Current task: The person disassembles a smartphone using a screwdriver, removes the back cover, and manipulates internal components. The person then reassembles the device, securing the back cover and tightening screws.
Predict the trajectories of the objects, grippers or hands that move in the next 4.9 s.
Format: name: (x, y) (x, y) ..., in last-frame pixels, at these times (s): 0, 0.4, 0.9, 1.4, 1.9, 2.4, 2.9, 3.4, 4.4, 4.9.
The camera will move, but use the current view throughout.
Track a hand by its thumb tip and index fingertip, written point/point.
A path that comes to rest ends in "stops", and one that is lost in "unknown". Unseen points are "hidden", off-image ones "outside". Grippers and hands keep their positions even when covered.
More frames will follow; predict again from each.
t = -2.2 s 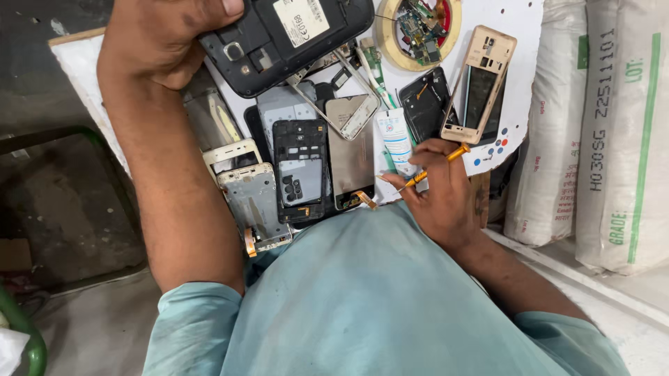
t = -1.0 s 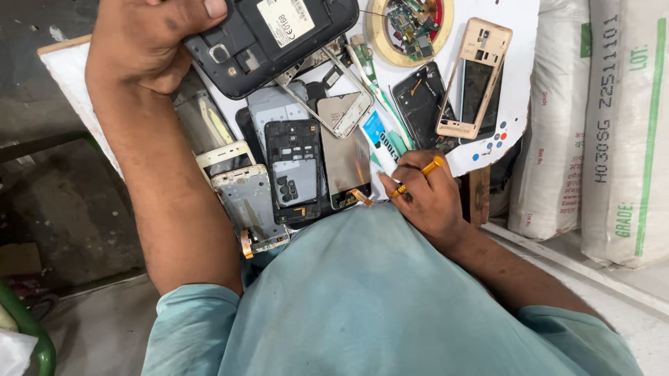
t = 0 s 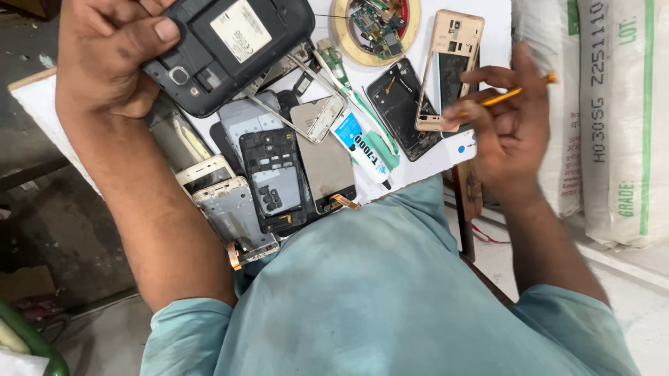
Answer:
black smartphone: (228, 44) (145, 21) (212, 18) (244, 38) (236, 35) (279, 112) (277, 117) stops
orange precision screwdriver: (498, 98) (463, 95) (442, 108) (443, 105) (450, 109) (457, 116) (424, 108) (417, 100) (409, 95) (407, 96)
left hand: (170, 31)/(151, 23) outside outside (192, 15)/(195, 1) (186, 16)/(174, 15) (250, 104)/(254, 86) (248, 110)/(253, 92) (244, 107)/(248, 92) stops
right hand: (473, 107)/(524, 57) (446, 96)/(502, 65) (428, 107)/(469, 82) (428, 104)/(465, 80) (435, 107)/(477, 82) (448, 113)/(526, 76) (411, 109)/(490, 66) (402, 98)/(472, 60) (400, 88)/(462, 48) (398, 90)/(457, 49)

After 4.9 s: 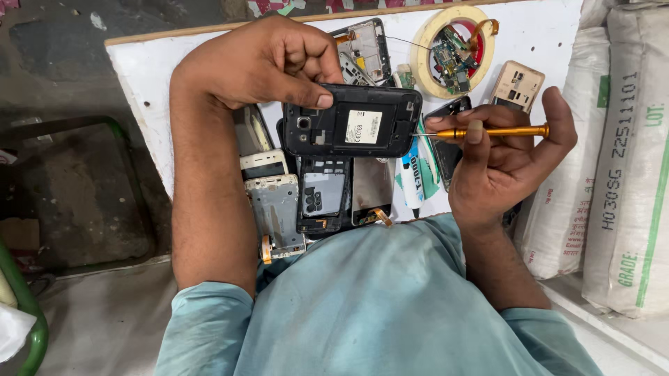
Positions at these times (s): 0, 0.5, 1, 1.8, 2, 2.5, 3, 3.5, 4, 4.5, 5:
orange precision screwdriver: (483, 133) (482, 135) (478, 146) (474, 141) (476, 141) (484, 135) (478, 136) (474, 137) (472, 122) (474, 127) (478, 137)
right hand: (477, 125)/(543, 101) (472, 127)/(540, 108) (465, 140)/(535, 126) (464, 135)/(530, 119) (470, 136)/(531, 117) (481, 129)/(542, 108) (476, 129)/(533, 107) (471, 132)/(527, 110) (473, 110)/(514, 86) (475, 116)/(521, 94) (478, 128)/(534, 110)

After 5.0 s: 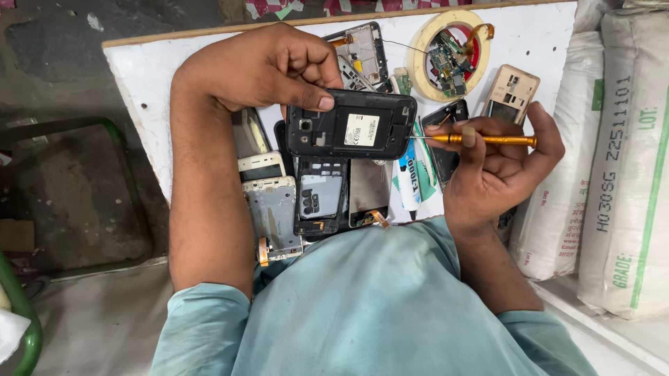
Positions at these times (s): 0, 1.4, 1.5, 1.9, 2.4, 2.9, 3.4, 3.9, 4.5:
right hand: (473, 130)/(528, 112) (469, 126)/(522, 106) (468, 126)/(523, 104) (470, 125)/(524, 107) (470, 127)/(523, 105) (468, 120)/(515, 97) (476, 120)/(517, 97) (478, 125)/(525, 103) (475, 128)/(522, 102)

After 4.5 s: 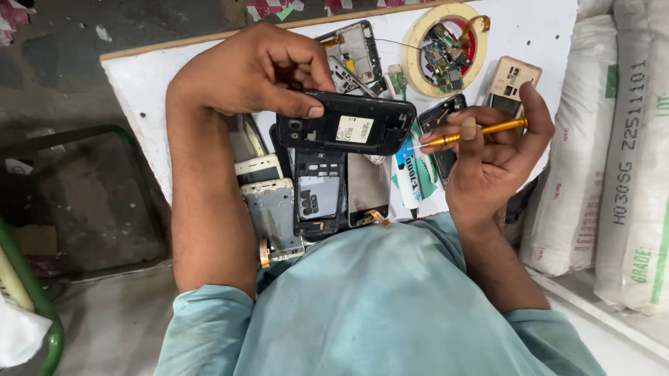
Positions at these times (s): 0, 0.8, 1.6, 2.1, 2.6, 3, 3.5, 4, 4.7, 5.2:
black smartphone: (345, 123) (348, 130) (379, 128) (369, 151) (348, 146) (346, 144) (312, 157) (320, 111) (327, 117) (345, 124)
orange precision screwdriver: (470, 134) (426, 138) (459, 123) (448, 210) (458, 158) (439, 186) (458, 160) (420, 176) (423, 175) (472, 156)
left hand: (315, 116)/(322, 99) (317, 117)/(329, 102) (325, 128)/(329, 110) (329, 118)/(353, 82) (325, 131)/(366, 86) (319, 133)/(353, 94) (268, 122)/(283, 77) (282, 102)/(300, 51) (293, 106)/(313, 65) (304, 96)/(321, 74)
right hand: (471, 125)/(520, 95) (396, 160)/(396, 135) (426, 143)/(429, 117) (406, 186)/(404, 188) (437, 172)/(436, 137) (422, 186)/(402, 173) (456, 164)/(491, 120) (410, 182)/(438, 168) (415, 179)/(443, 167) (466, 152)/(503, 128)

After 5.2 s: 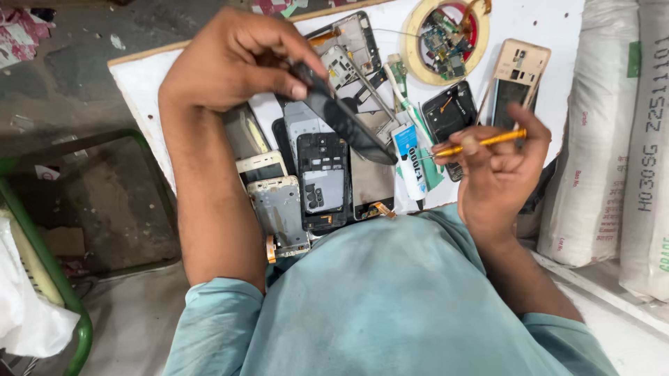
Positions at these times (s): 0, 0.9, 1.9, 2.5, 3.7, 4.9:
black smartphone: (345, 118) (351, 111) (356, 143) (322, 154) (319, 138) (318, 135)
orange precision screwdriver: (477, 144) (467, 128) (448, 120) (418, 120) (510, 55) (491, 76)
left hand: (302, 92)/(318, 69) (303, 100)/(297, 101) (292, 146)/(356, 75) (322, 142)/(342, 129) (318, 124)/(332, 112) (319, 123)/(332, 108)
right hand: (470, 141)/(508, 114) (456, 141)/(461, 111) (414, 145)/(418, 119) (394, 139)/(388, 114) (487, 58)/(508, 62) (483, 75)/(502, 78)

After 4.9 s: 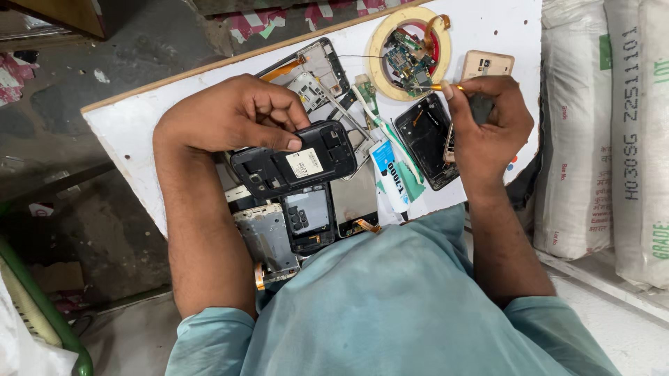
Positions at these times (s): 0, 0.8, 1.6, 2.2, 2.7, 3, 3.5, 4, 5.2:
orange precision screwdriver: (458, 88) (455, 68) (463, 78) (472, 80) (469, 80) (469, 80) (487, 119) (416, 218) (425, 206)
right hand: (450, 88)/(468, 89) (456, 73)/(469, 70) (463, 81)/(475, 79) (462, 81)/(470, 83) (457, 82)/(461, 82) (454, 81)/(460, 82) (492, 118)/(508, 120) (401, 223)/(402, 219) (410, 208)/(418, 208)

